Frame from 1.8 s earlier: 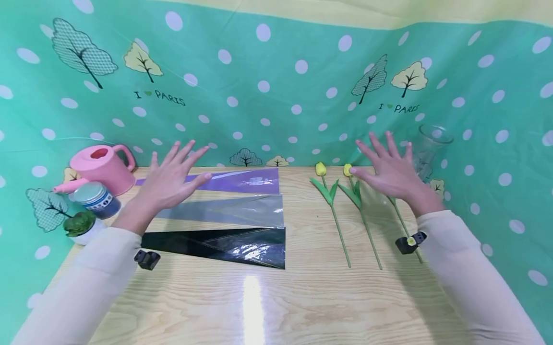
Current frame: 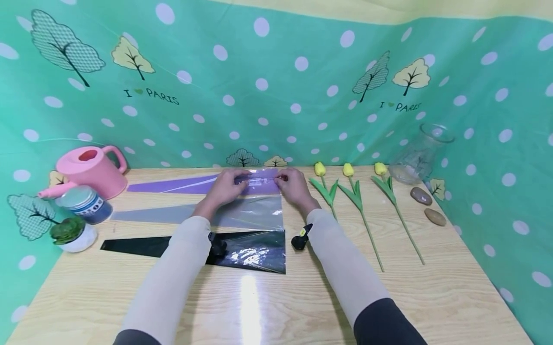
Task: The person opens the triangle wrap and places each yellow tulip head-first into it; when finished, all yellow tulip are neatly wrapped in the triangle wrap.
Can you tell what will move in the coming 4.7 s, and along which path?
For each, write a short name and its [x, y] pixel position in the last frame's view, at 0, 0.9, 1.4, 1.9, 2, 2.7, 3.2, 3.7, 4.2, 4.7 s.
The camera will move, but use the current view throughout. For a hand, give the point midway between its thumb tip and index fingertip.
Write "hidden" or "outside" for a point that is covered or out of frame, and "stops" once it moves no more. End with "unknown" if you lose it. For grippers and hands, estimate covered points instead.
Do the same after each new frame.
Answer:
yellow tulip: [332, 206] [332, 206] [332, 206] [334, 208] [333, 207] [356, 168] [342, 162] [311, 172] [301, 176] [300, 184]
right hand: [270, 180] [304, 176] [335, 214] [335, 217] [336, 216] [347, 178] [330, 164] [298, 174] [288, 178] [308, 176]

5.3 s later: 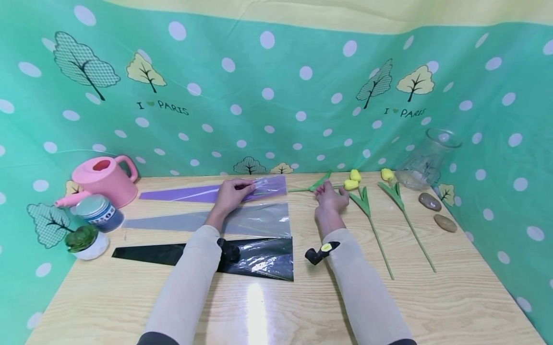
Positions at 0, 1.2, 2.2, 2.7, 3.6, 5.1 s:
yellow tulip: [308, 190] [288, 186] [276, 194] [272, 193] [264, 192] [245, 192]
right hand: [331, 183] [312, 179] [299, 180] [319, 180] [309, 185] [282, 186]

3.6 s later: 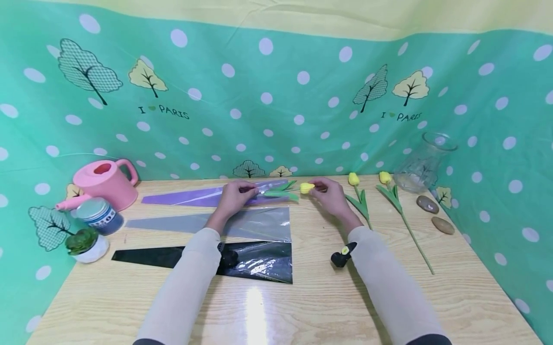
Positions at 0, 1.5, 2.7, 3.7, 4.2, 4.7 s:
yellow tulip: [263, 195] [244, 194] stops
left hand: [254, 189] [255, 187] [255, 186] [255, 214] stops
right hand: [307, 187] [281, 189] [281, 223] [283, 216] [283, 212] [285, 208]

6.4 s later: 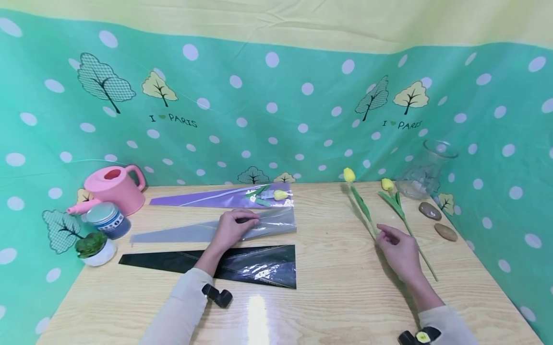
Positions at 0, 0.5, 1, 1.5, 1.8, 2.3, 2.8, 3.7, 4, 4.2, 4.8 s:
yellow tulip: [370, 224] [381, 206] [382, 200] [355, 202] [341, 204] [326, 211] [320, 220] [320, 221] [320, 220] [320, 220] [312, 215]
right hand: [378, 233] [380, 219] [371, 207] [342, 206] [328, 207] [313, 213] [307, 217] [350, 217] [347, 215] [346, 214] [342, 212]

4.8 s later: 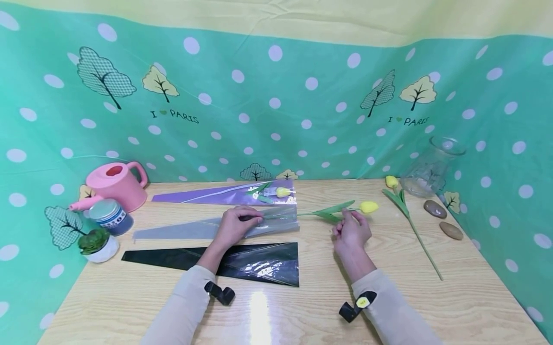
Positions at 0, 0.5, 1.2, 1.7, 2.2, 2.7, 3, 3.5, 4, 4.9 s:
yellow tulip: [314, 213] [298, 216] [277, 218] [276, 219] [276, 219] [277, 218] [276, 217] [262, 219] [252, 220] [239, 219]
right hand: [345, 210] [325, 214] [308, 214] [334, 197] [330, 210] [329, 217] [329, 215] [315, 215] [302, 218] [289, 217]

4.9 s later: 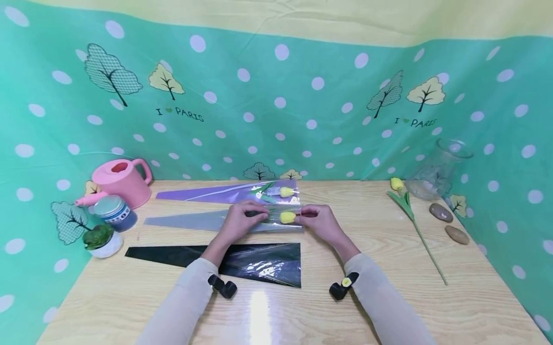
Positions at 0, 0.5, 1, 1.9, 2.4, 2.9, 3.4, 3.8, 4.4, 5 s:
black triangle wrap: [232, 261] [232, 261] [231, 261] [232, 259] [234, 257] [233, 253] [233, 259] [233, 252] [234, 245] [233, 245]
left hand: [265, 215] [264, 214] [264, 214] [261, 210] [263, 232] [266, 243] [271, 244] [269, 241] [267, 235] [266, 235]
right hand: [292, 217] [303, 234] [292, 261] [294, 260] [296, 248] [296, 236] [296, 234] [295, 232] [353, 211] [419, 222]

